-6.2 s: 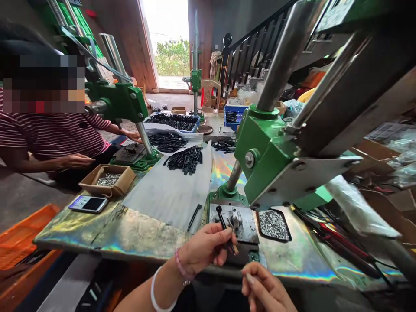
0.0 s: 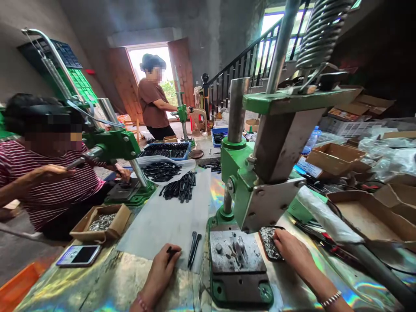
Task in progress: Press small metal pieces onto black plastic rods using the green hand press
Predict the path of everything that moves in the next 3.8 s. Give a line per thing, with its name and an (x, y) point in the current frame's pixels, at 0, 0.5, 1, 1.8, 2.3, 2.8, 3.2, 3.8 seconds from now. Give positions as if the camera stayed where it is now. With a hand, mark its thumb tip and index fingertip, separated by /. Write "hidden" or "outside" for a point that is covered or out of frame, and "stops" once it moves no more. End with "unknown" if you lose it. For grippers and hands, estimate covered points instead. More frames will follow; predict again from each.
black plastic rod: (172, 252) (173, 283) (179, 284) (193, 280) (205, 283) (205, 283) (208, 282) (223, 238)
small metal piece: hidden hidden hidden hidden (222, 293) (218, 289) (221, 287) (240, 251)
left hand: (180, 251)/(182, 252) (183, 281)/(190, 282) (187, 283)/(194, 288) (199, 279)/(204, 284) (207, 284)/(213, 281) (209, 284)/(214, 281) (210, 281)/(217, 280) (235, 239)/(235, 244)

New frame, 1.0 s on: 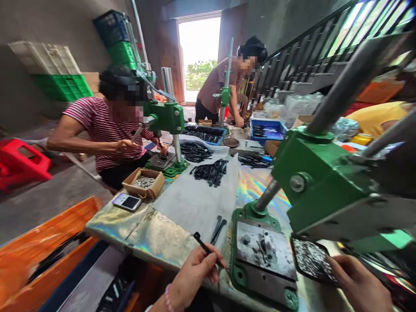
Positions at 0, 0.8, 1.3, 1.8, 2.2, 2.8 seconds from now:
black plastic rod: (208, 250) (222, 252) (236, 260) (235, 260) (237, 260) (260, 228)
small metal piece: hidden hidden (255, 275) (249, 271) (250, 270) (279, 247)
left hand: (218, 253)/(221, 259) (230, 254)/(232, 260) (238, 261)/(242, 261) (239, 263)/(243, 262) (241, 261)/(245, 262) (276, 234)/(272, 239)
right hand: (328, 259)/(332, 265) (330, 264)/(329, 265) (260, 276)/(255, 282) (256, 280)/(252, 282) (257, 275)/(256, 284) (281, 276)/(276, 282)

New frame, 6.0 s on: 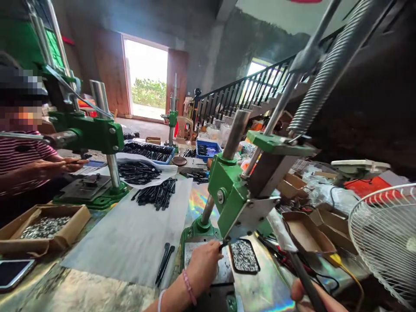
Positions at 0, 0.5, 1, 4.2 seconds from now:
black plastic rod: (222, 245) (224, 250) (184, 272) hidden
left hand: (219, 255)/(220, 256) (226, 264)/(226, 269) (190, 268)/(192, 278) (143, 264)/(143, 265)

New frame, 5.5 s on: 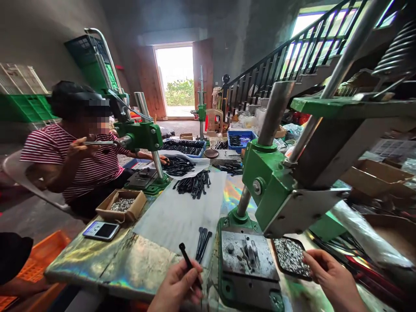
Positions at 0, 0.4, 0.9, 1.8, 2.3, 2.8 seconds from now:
black plastic rod: (190, 266) (209, 274) (221, 274) (220, 274) (230, 242) (255, 247)
small metal piece: hidden (257, 284) (238, 294) (235, 293) (244, 257) hidden
left hand: (197, 268)/(200, 270) (215, 280)/(218, 280) (222, 273)/(228, 275) (226, 277)/(228, 280) (237, 243)/(238, 247) (261, 239)/(259, 248)
right hand: (302, 252)/(304, 257) (262, 282)/(256, 276) (240, 292)/(240, 301) (240, 288)/(237, 288) (257, 284)/(254, 291) (258, 280)/(256, 289)

